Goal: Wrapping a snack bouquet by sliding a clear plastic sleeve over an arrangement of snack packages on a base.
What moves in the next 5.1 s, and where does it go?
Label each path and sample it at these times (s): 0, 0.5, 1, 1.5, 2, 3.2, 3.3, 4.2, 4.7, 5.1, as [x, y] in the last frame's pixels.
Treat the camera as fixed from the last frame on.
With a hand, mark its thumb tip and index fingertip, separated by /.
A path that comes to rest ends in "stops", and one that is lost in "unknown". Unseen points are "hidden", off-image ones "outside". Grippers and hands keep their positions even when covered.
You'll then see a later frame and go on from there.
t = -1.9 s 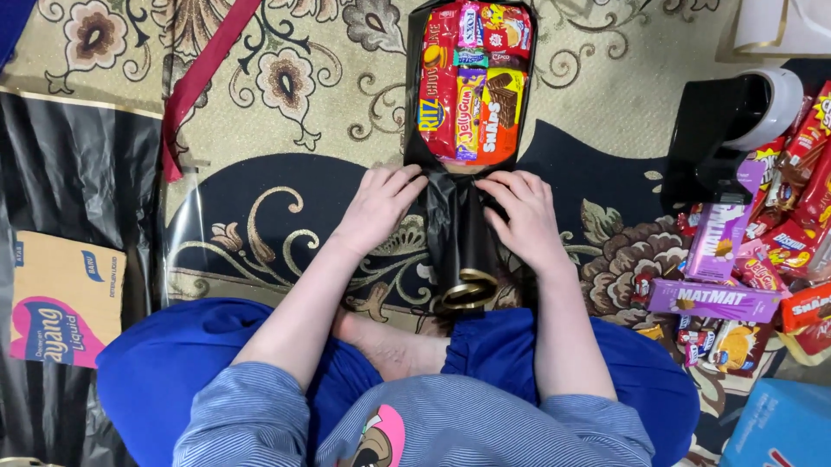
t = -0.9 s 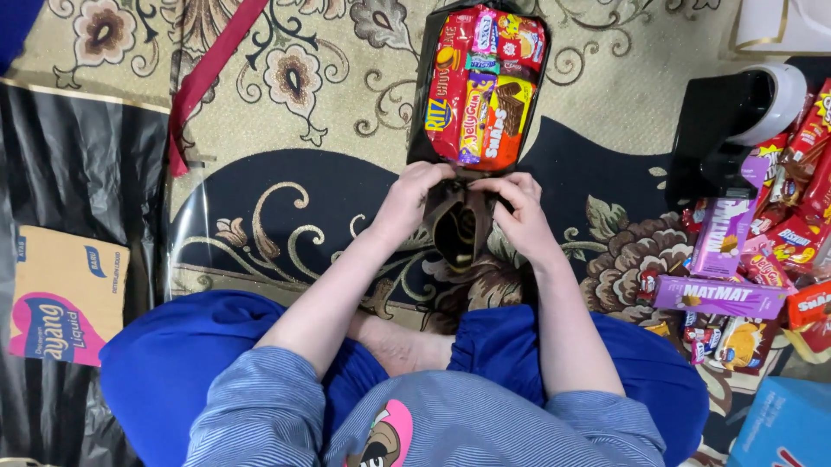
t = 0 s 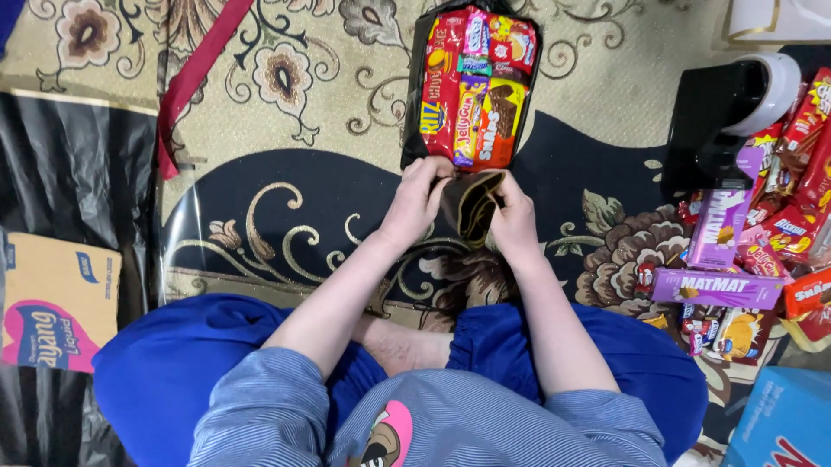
snack bouquet in black wrapping paper: [473, 101] [481, 101] [482, 98] [485, 93] [487, 92] [486, 95] [486, 96] [495, 80] [498, 80] [503, 93]
left hand: [449, 178]/[456, 173] [442, 184]/[465, 178] [457, 204]/[463, 170] [438, 179]/[465, 170] [445, 180]/[456, 168] [440, 176]/[433, 167] [441, 175]/[436, 163] [469, 175]/[460, 189] [457, 164]/[460, 169] [452, 183]/[461, 178]
right hand: [484, 194]/[475, 184] [488, 186]/[484, 179] [494, 181]/[489, 179] [484, 199]/[482, 204] [468, 202]/[483, 181] [475, 199]/[473, 187] [476, 195]/[487, 194] [476, 172]/[485, 162] [480, 178]/[482, 169] [480, 200]/[482, 188]

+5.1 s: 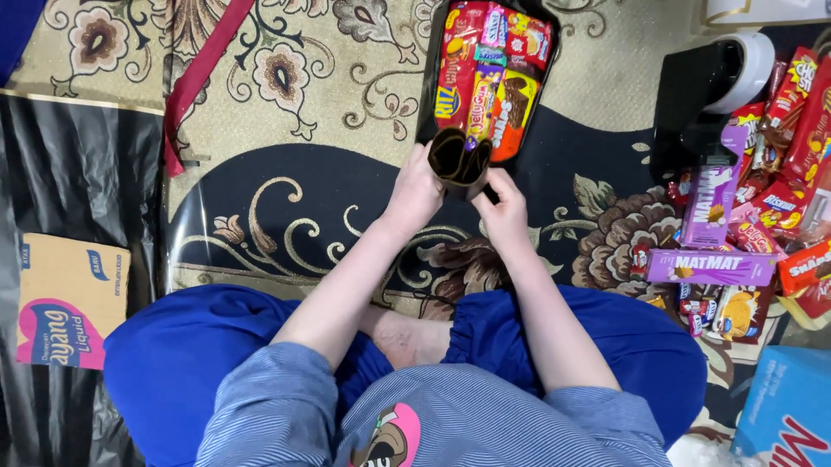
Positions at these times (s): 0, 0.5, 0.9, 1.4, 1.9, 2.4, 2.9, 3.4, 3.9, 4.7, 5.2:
snack bouquet in black wrapping paper: [486, 86] [482, 143] [485, 147] [486, 149] [504, 155] [525, 167] [513, 161] [515, 166] [511, 166] [508, 161] [505, 156]
left hand: [442, 175]/[450, 170] [458, 238]/[457, 226] [460, 250]/[468, 239] [425, 223]/[433, 226] [446, 220]/[443, 228] [456, 236]/[449, 233] [428, 222]/[430, 208] [432, 222]/[433, 211] [434, 219]/[428, 211] [437, 215]/[430, 199] [433, 213]/[415, 178]
right hand: [470, 190]/[470, 179] [472, 245]/[476, 233] [466, 239]/[466, 232] [457, 248]/[465, 235] [456, 258]/[452, 243] [453, 277]/[442, 249] [712, 173]/[720, 158] [732, 137]/[731, 140] [688, 196]/[690, 200] [576, 181]/[574, 179] [446, 193]/[444, 198]

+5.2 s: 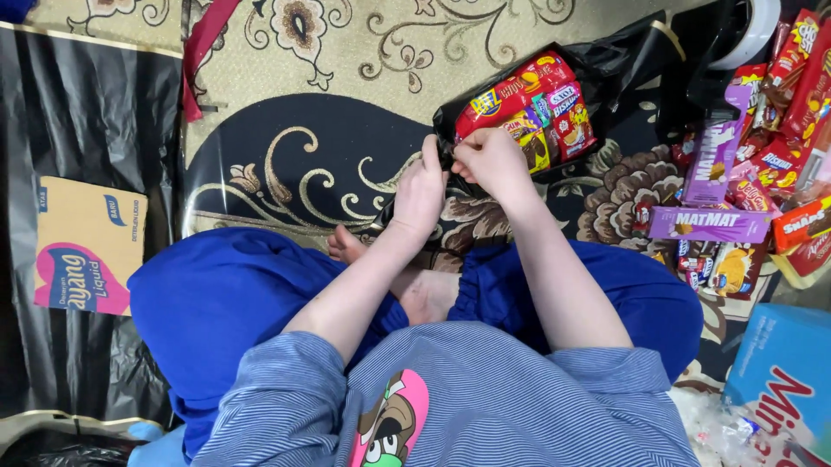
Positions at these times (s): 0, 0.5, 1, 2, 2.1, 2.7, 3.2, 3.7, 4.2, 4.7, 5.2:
snack bouquet in black wrapping paper: [522, 114] [521, 117] [520, 115] [519, 123] [521, 124] [520, 121] [523, 120] [522, 119] [522, 122] [518, 115] [423, 113]
left hand: [445, 175]/[428, 136] [442, 171]/[439, 158] [446, 173]/[437, 162] [444, 184]/[446, 169] [447, 185]/[447, 170] [446, 182]/[443, 171] [451, 187]/[448, 178] [453, 185]/[449, 177] [447, 186]/[444, 177] [442, 184]/[442, 175] [443, 203]/[446, 215]
right hand: [460, 152]/[457, 157] [454, 162]/[450, 174] [465, 177]/[461, 175] [457, 192]/[457, 195] [458, 195]/[458, 197] [468, 209]/[467, 210] [465, 200]/[459, 192] [459, 202]/[457, 189] [478, 193]/[477, 183] [474, 205]/[467, 177] [555, 99]/[551, 73]

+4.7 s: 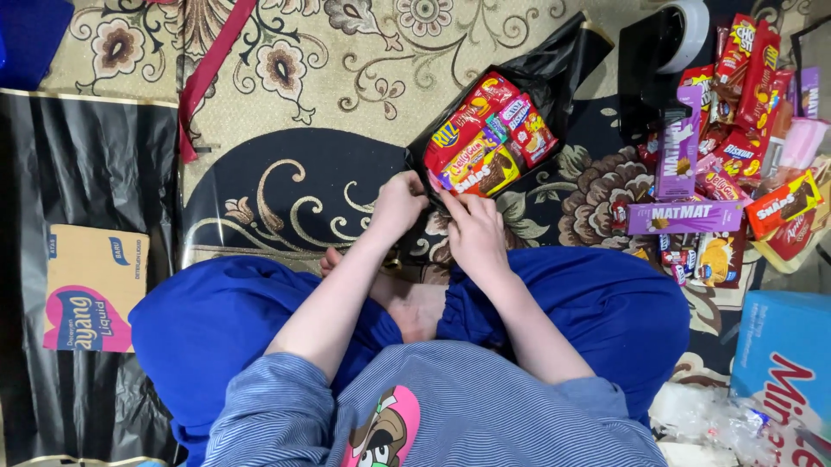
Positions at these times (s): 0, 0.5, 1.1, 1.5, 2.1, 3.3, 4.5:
snack bouquet in black wrapping paper: [487, 135] [397, 141] [427, 104] [426, 108] [428, 98] [441, 97] [442, 95]
left hand: [423, 205]/[423, 196] [423, 223]/[427, 234] [373, 165]/[378, 153] [394, 196]/[401, 185] [402, 204]/[420, 173] [406, 180]/[419, 173] [407, 179]/[419, 173]
right hand: [452, 222]/[442, 196] [518, 117]/[512, 94] [505, 170]/[497, 162] [498, 171]/[488, 162] [494, 192]/[461, 165] [562, 154]/[559, 126] [549, 179]/[552, 158]

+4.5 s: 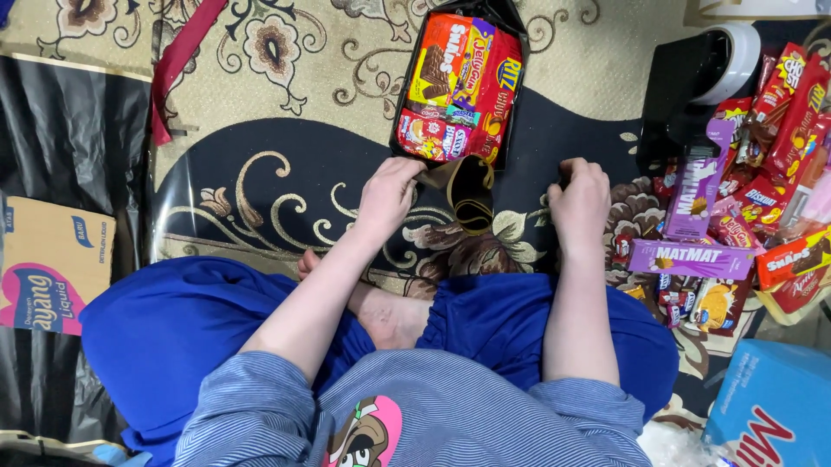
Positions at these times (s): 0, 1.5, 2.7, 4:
snack bouquet in black wrapping paper: [460, 91] [484, 112] [487, 115] [491, 119]
left hand: [412, 176]/[425, 171] [441, 194]/[447, 192] [454, 201]/[447, 200] [457, 226]/[453, 207]
right hand: [557, 192]/[564, 170] [463, 199]/[452, 205] [467, 211]/[476, 197] [463, 198]/[461, 206]

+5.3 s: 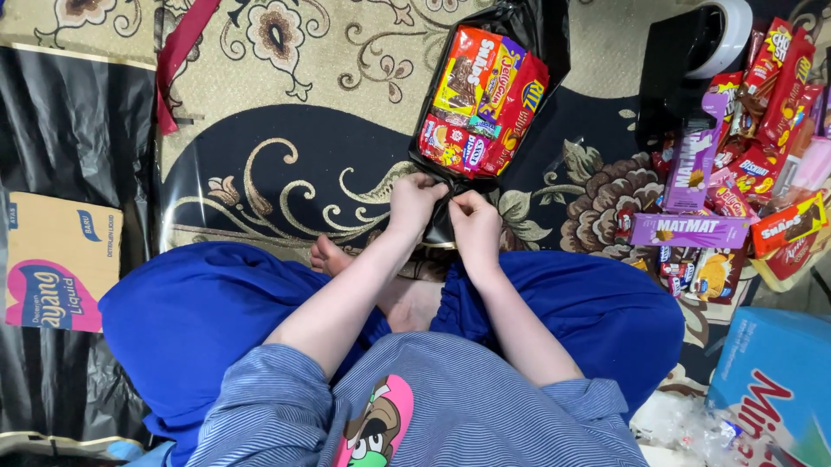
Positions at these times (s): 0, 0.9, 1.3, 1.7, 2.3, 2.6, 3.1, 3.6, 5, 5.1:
left hand: [447, 188]/[438, 182] [434, 188]/[431, 181] [443, 185]/[437, 187] [439, 183]/[429, 192] [435, 178]/[426, 183] stops
right hand: [452, 206]/[450, 203] [457, 198]/[458, 199] [454, 199]/[458, 199] [695, 134]/[698, 122] [708, 108]/[710, 108] [711, 141]/[704, 138] [686, 144]/[677, 143] [711, 157]/[702, 157] [447, 183]/[453, 188] [447, 182]/[454, 188]

